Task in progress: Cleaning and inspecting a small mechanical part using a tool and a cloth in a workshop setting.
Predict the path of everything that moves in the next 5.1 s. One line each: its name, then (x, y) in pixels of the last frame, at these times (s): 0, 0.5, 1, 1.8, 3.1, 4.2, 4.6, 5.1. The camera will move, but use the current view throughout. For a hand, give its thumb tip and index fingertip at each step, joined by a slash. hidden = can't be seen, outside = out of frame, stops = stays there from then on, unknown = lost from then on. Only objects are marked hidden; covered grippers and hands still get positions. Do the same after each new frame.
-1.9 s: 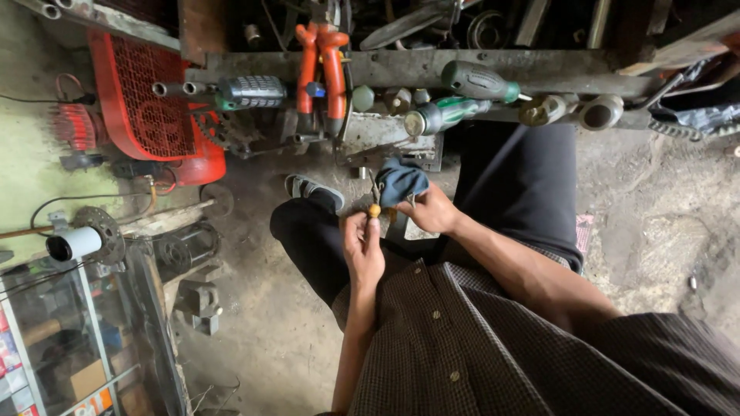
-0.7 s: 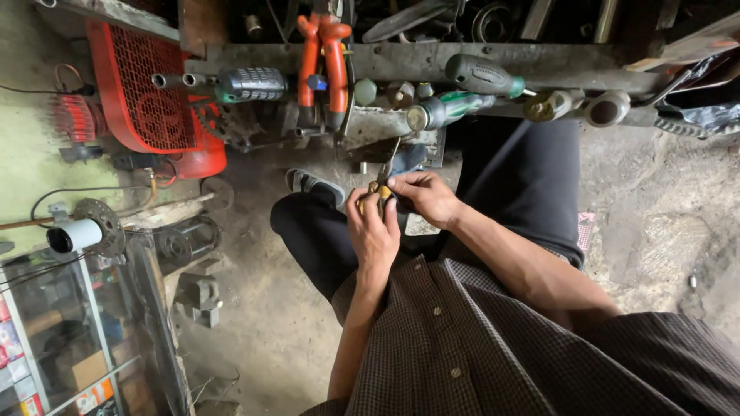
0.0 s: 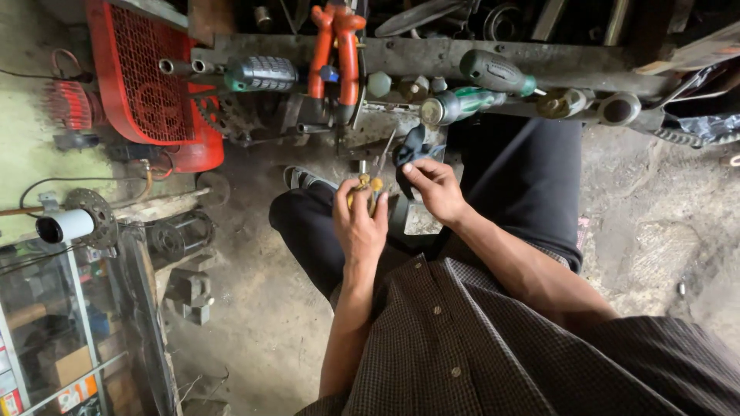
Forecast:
yellow-handled needle-nose pliers: (373, 184) (376, 190) (378, 194) (376, 202) (376, 209) (394, 208) (388, 202) (373, 203)
dark blue cloth: (413, 156) (394, 150) (396, 169) (396, 180) (394, 172) (402, 168) (399, 185) (390, 198)
left hand: (385, 193)/(370, 191) (386, 198)/(372, 192) (386, 202)/(368, 189) (388, 207)/(370, 202) (371, 217)/(378, 210) (383, 214)/(394, 219) (377, 202)/(390, 207) (360, 209)/(373, 205)
right hand: (407, 168)/(402, 175) (390, 180)/(384, 163) (390, 176)/(383, 186) (390, 183)/(388, 197) (387, 185)/(386, 190) (405, 162)/(393, 174) (402, 165)/(388, 182) (386, 187)/(381, 202)

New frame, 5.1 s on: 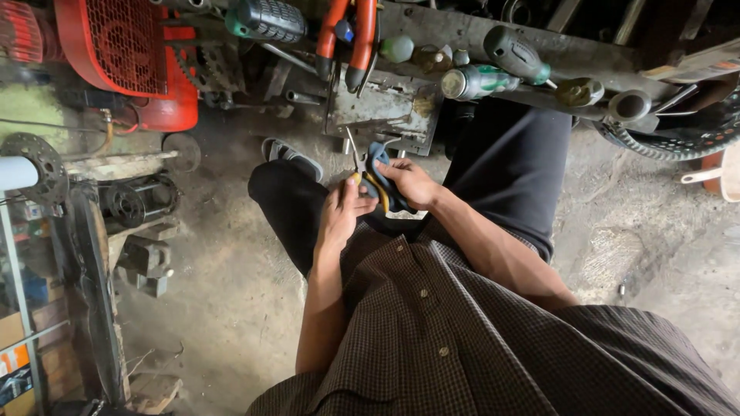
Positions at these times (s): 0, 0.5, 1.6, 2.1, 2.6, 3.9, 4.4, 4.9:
yellow-handled needle-nose pliers: (362, 177) (371, 173) (375, 189) (380, 188) (388, 174) (401, 180) (401, 179) (377, 167)
dark blue cloth: (380, 173) (387, 183) (391, 195) (402, 177) (397, 163) (400, 202) (400, 203) (392, 196)
left hand: (348, 181)/(361, 180) (356, 173)/(366, 182) (359, 182)/(366, 198) (390, 185)/(395, 177) (391, 176)/(397, 169) (382, 166)/(396, 163) (377, 165)/(391, 159) (353, 152)/(367, 148)
right hand: (377, 161)/(370, 176) (384, 161)/(365, 178) (382, 175)/(375, 181) (395, 188)/(400, 174) (394, 182)/(405, 172) (406, 181)/(395, 188) (408, 180)/(399, 177) (398, 181)/(387, 184)

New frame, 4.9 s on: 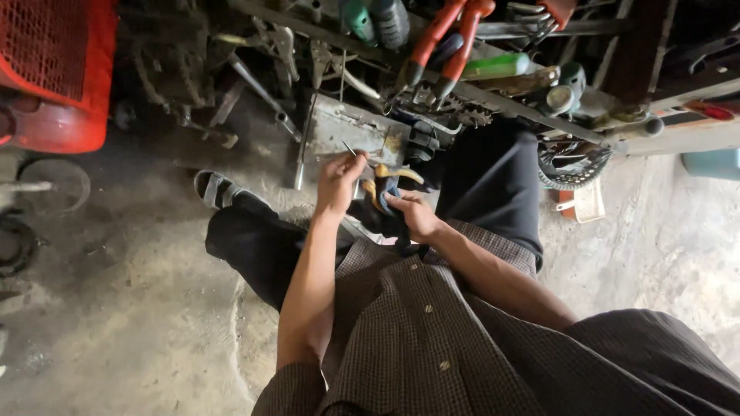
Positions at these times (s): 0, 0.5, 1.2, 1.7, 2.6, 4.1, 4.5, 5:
yellow-handled needle-nose pliers: (375, 177) (375, 171) (375, 153) (374, 158) (323, 148) (378, 194) (369, 183) (361, 173)
dark blue cloth: (383, 208) (371, 203) (380, 193) (375, 202) (400, 207) (376, 174) (399, 177) (371, 189)
left hand: (361, 157)/(369, 156) (363, 157)/(369, 159) (372, 157)/(377, 163) (369, 158)/(375, 166) (322, 153)/(328, 143) (396, 209)/(390, 193) (364, 185)/(357, 195) (353, 178)/(339, 177)
right hand: (390, 192)/(376, 196) (372, 190)/(364, 196) (386, 176)/(380, 186) (378, 179)/(369, 196) (412, 168)/(394, 181) (380, 182)/(363, 188) (374, 187)/(359, 187) (368, 198)/(357, 191)

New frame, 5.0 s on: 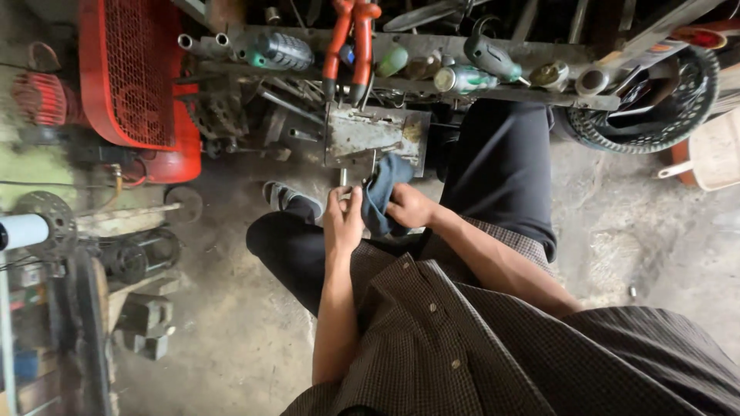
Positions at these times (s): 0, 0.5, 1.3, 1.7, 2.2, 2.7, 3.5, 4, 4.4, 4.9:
yellow-handled needle-nose pliers: (368, 183) (365, 184) (347, 198) (351, 197) (354, 193) (372, 197) (362, 184) (376, 198) (349, 185) (341, 181)
dark blue cloth: (385, 194) (392, 177) (381, 207) (374, 203) (392, 184) (395, 210) (391, 180) (400, 207) (393, 197) (395, 194)
left hand: (356, 190)/(351, 189) (373, 201)/(357, 193) (340, 196)/(340, 193) (344, 196)/(341, 196) (346, 195)/(338, 191) (367, 199)/(360, 194) (365, 189)/(359, 188) (368, 204)/(363, 198) (342, 194)/(341, 191) (330, 188)/(331, 189)
right hand: (382, 204)/(372, 198) (382, 203)/(379, 196) (383, 198)/(362, 209) (378, 193)/(372, 194) (384, 192)/(374, 194) (383, 191)/(374, 199) (366, 196)/(372, 190) (379, 180)/(371, 193) (380, 199)/(373, 195) (379, 194)/(381, 192)

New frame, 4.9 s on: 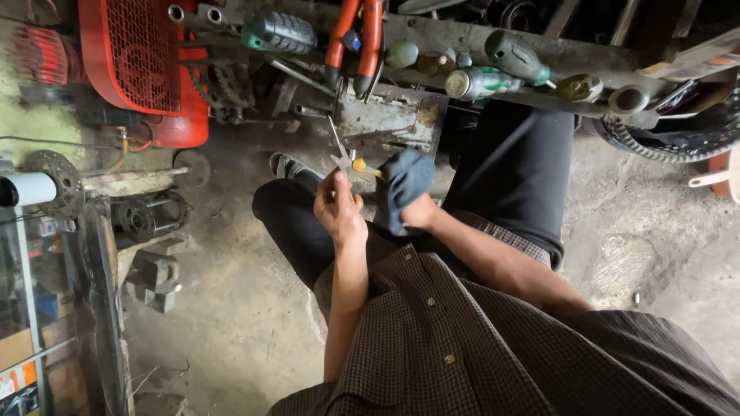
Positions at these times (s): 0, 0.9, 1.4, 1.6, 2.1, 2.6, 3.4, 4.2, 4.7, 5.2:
yellow-handled needle-nose pliers: (349, 168) (344, 168) (320, 173) (322, 178) (369, 196) (364, 191) (365, 188) (372, 192) stops
dark blue cloth: (405, 185) (391, 193) (394, 198) (402, 167) (397, 192) (393, 178) (402, 171) (399, 174) (407, 168) (395, 185)
left hand: (337, 175)/(339, 176) (342, 179)/(354, 177) (317, 185)/(327, 179) (316, 193)/(325, 186) (367, 200)/(374, 207) (366, 195)/(373, 204) (371, 195)/(373, 199) (366, 199)/(369, 197) stops
right hand: (388, 184)/(391, 181) (383, 216)/(372, 204) (393, 212)/(384, 207) (393, 182)/(390, 168) (385, 193)/(380, 198) (383, 198)/(374, 188) (379, 192)/(380, 185) (393, 192)/(386, 188) (394, 182)/(392, 173) (390, 178)/(382, 185)

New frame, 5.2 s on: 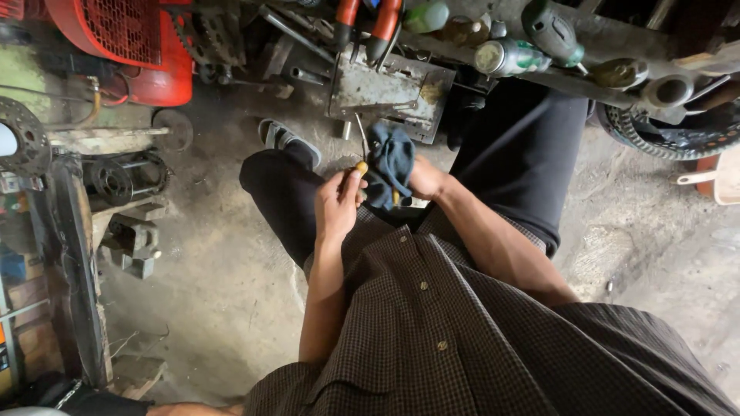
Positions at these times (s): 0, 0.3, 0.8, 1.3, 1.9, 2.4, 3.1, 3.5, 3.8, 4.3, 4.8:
yellow-handled needle-nose pliers: (365, 166) (390, 164) (375, 165) (369, 158) (355, 151) (370, 164) (394, 183) (394, 191) (393, 206) (389, 189) (396, 198)
dark blue cloth: (390, 164) (405, 182) (400, 182) (392, 184) (392, 156) (408, 172) (425, 166) (427, 168) (438, 179) (436, 186) (447, 187)
left hand: (357, 173)/(364, 170) (369, 171)/(375, 166) (356, 166)/(362, 163) (351, 163)/(353, 159) (350, 154)/(358, 170) (371, 169)/(366, 173) (394, 181)/(387, 174) (385, 180)/(381, 181) (388, 186)/(379, 188) (385, 190)/(382, 183) (409, 204)/(392, 194)
right hand: (386, 156)/(376, 163) (398, 153)/(377, 163) (392, 157)/(375, 172) (389, 151)/(368, 173) (383, 166)/(373, 160) (408, 175)/(396, 170) (420, 161)/(417, 164) (429, 163)/(421, 169) (440, 149)/(421, 156) (418, 194)/(419, 190) (457, 156)/(437, 156)

